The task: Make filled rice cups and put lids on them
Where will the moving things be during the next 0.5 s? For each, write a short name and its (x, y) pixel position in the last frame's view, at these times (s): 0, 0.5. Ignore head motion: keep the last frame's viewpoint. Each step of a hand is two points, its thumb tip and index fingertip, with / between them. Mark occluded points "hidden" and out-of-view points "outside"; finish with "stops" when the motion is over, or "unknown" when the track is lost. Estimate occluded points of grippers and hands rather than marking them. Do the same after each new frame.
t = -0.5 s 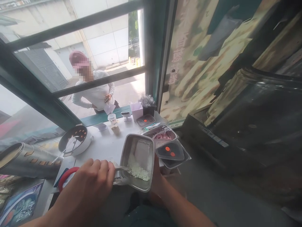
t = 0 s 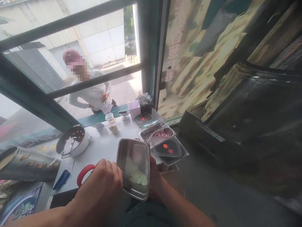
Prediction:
left hand: (111, 177)/(111, 179) (115, 172)/(116, 168)

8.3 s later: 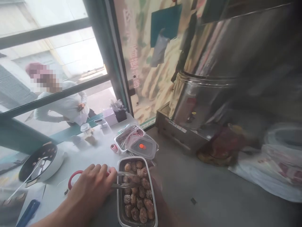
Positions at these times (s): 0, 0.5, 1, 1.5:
red-handled metal tongs: (108, 180) (75, 177) (91, 189) (85, 190)
metal container of dates: (153, 195) (125, 190) (115, 193) (112, 188)
brown date: (135, 180) (98, 167) (93, 172) (93, 172)
left hand: (107, 180)/(110, 171) (79, 179)/(76, 177) (97, 193)/(96, 184) (84, 190)/(87, 183)

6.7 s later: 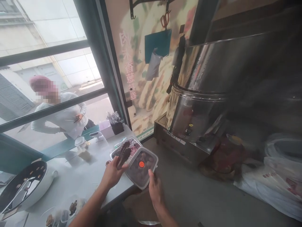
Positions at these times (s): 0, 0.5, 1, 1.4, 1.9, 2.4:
red-handled metal tongs: (122, 157) (116, 158) (112, 152) (118, 151) (120, 151) hidden
left hand: (123, 162)/(120, 163) (117, 162)/(117, 158) (112, 157)/(109, 156) (122, 157)/(120, 154) (126, 156)/(123, 154) unknown
right hand: (150, 169)/(149, 166) (155, 175)/(156, 177) (160, 177)/(159, 180) (161, 181)/(159, 186) (163, 190)/(163, 195) (160, 193)/(162, 198)

